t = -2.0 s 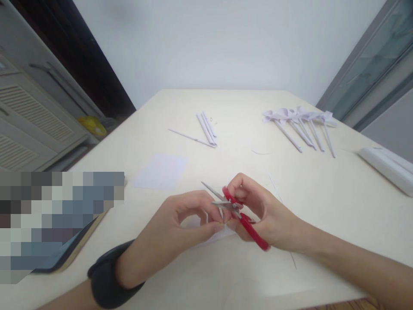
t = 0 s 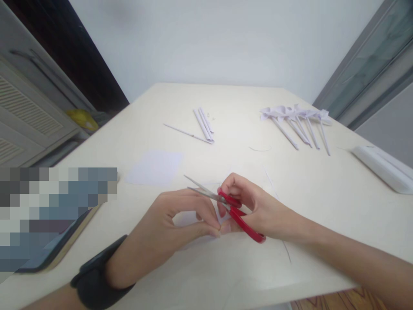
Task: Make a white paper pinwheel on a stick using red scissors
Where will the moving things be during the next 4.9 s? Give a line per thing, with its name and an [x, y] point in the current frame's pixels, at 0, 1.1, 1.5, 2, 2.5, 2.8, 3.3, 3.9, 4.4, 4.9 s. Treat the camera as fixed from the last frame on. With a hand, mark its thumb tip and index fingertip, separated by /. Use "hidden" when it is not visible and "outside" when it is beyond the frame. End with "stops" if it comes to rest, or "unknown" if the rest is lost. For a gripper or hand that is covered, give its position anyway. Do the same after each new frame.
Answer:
red-handled scissors: [225, 202] [231, 207] [232, 208] [232, 208] [231, 208] [234, 201] [230, 202] [226, 204] stops
white paper square with diagonal slits: [197, 226] [206, 251] [212, 255] [213, 258] [209, 259] [208, 256] [204, 251] [205, 249] stops
left hand: [223, 228]/[220, 237] [211, 217]/[217, 221] [216, 214]/[216, 222] [214, 215]/[220, 220] [209, 219]/[213, 223] [208, 215]/[214, 220] [200, 210]/[206, 215] [205, 209]/[207, 210] [207, 208]/[207, 208] [209, 209]/[207, 211]
right hand: [223, 236]/[228, 203] [236, 225]/[238, 201] [240, 226]/[238, 199] [241, 226]/[236, 199] [239, 227]/[236, 202] [229, 218]/[236, 196] [225, 221]/[233, 198] [230, 218]/[229, 197] [237, 216]/[231, 198] [240, 216]/[233, 199]

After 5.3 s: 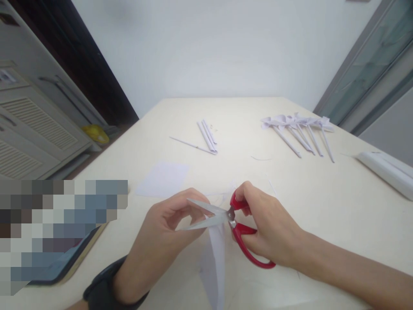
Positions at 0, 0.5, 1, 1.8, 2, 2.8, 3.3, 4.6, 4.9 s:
red-handled scissors: [232, 215] [232, 215] [232, 214] [240, 198] [243, 197] [243, 196] [243, 195] [250, 187] [251, 191]
white paper square with diagonal slits: [213, 260] [212, 261] [212, 259] [213, 255] [211, 249] [212, 241] [212, 238] [209, 236] [207, 236]
left hand: [214, 221]/[213, 221] [214, 223]/[212, 220] [211, 220]/[212, 219] [204, 213]/[206, 218] [198, 207]/[198, 215] [205, 196]/[199, 197] [203, 197]/[201, 194] [219, 211]/[220, 209] [223, 218]/[224, 217]
right hand: [245, 227]/[238, 210] [245, 226]/[240, 210] [245, 222]/[242, 208] [244, 211]/[245, 198] [238, 206]/[246, 197] [233, 211]/[242, 199] [237, 210]/[243, 200] [239, 199]/[247, 189] [240, 207]/[251, 191]

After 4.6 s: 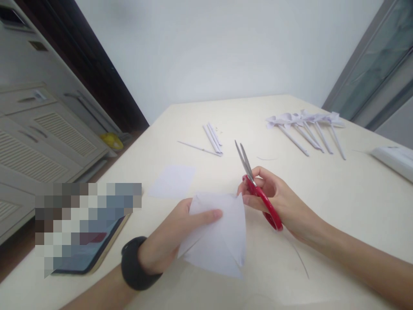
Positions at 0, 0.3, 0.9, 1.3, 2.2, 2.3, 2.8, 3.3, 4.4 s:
red-handled scissors: [254, 186] [255, 190] [246, 203] [238, 213] [240, 213] [239, 213] [239, 219] [236, 209] [235, 211]
white paper square with diagonal slits: [216, 233] [215, 233] [209, 243] [219, 261] [216, 256] [212, 254] [206, 250] [203, 246] [199, 240]
left hand: [225, 210]/[227, 208] [228, 216]/[230, 216] [228, 217]/[231, 210] [232, 227]/[239, 218] [232, 221]/[233, 220] [233, 222]/[234, 220] [231, 222]/[229, 222] [218, 215]/[224, 215] [219, 214]/[218, 210]
right hand: [244, 198]/[251, 189] [245, 206]/[255, 190] [238, 218]/[249, 200] [244, 227]/[246, 208] [247, 230]/[246, 210] [248, 230]/[245, 209] [253, 232]/[245, 211] [246, 225]/[239, 201] [247, 224]/[238, 205]

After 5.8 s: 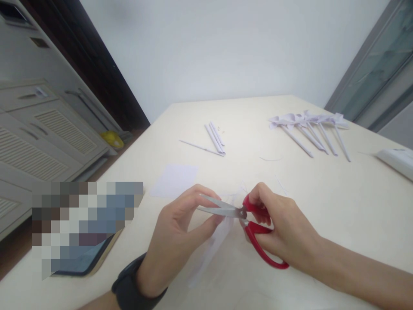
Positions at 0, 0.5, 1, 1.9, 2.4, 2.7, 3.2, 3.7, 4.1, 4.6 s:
red-handled scissors: [243, 214] [251, 199] [255, 193] [254, 193] [250, 204] [251, 204] [261, 189] [258, 202] [248, 216] [244, 212]
white paper square with diagonal slits: [210, 247] [213, 243] [222, 252] [225, 232] [231, 238] [235, 251] [240, 257] [242, 263] [230, 272] [226, 266]
left hand: [221, 214]/[223, 215] [222, 210]/[217, 218] [226, 208]/[220, 213] [213, 195]/[210, 193] [235, 236]/[239, 210] [232, 232]/[239, 223] [233, 216]/[228, 223] [236, 221]/[231, 227] [237, 231]/[237, 235] [239, 228]/[239, 218]
right hand: [256, 225]/[255, 213] [248, 207]/[255, 204] [246, 204]/[256, 203] [247, 208]/[254, 201] [243, 220]/[251, 206] [243, 221]/[250, 207] [245, 209]/[254, 196] [245, 223]/[251, 201] [240, 233]/[249, 212] [247, 230]/[252, 211]

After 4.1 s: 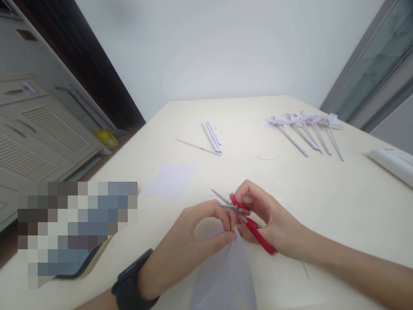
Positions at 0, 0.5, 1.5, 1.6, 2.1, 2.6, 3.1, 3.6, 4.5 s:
red-handled scissors: [243, 214] [239, 211] [242, 206] [244, 206] [234, 210] [231, 211] [232, 209] [236, 209] [244, 196]
white paper square with diagonal slits: [224, 271] [220, 265] [204, 259] [202, 258] [200, 252] [199, 244] [206, 237] [206, 242] [215, 237]
left hand: [232, 230]/[232, 234] [234, 227]/[234, 217] [225, 219]/[230, 222] [223, 217]/[226, 222] [221, 212]/[225, 216] [221, 210]/[220, 208] [220, 209]/[218, 209] [221, 208]/[221, 210] [211, 194]/[208, 195]
right hand: [235, 232]/[244, 211] [242, 229]/[247, 210] [240, 224]/[247, 207] [237, 218]/[246, 205] [232, 231]/[242, 215] [238, 227]/[237, 208] [244, 224]/[238, 205] [248, 220]/[250, 210] [240, 205]/[247, 198]

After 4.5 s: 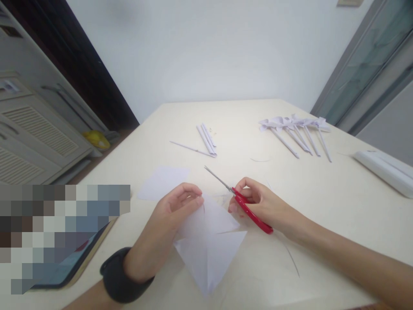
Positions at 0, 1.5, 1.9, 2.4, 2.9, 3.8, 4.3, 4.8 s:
red-handled scissors: [237, 197] [244, 191] stops
white paper square with diagonal slits: [208, 239] [220, 226] [223, 241] [225, 253] [222, 254] [231, 249] [223, 225] [219, 221]
left hand: [205, 196]/[202, 197] [208, 203]/[205, 195] [216, 209]/[212, 203] [222, 220]/[218, 209] [220, 222]/[217, 204] [222, 237]/[231, 217] [220, 220]/[217, 202] [216, 217]/[211, 213]
right hand: [234, 206]/[240, 199] [255, 195]/[248, 189] [242, 193]/[237, 193] [228, 220]/[223, 213] [224, 224]/[222, 217] [234, 222]/[223, 227] [231, 215]/[223, 221] [229, 218]/[223, 216]

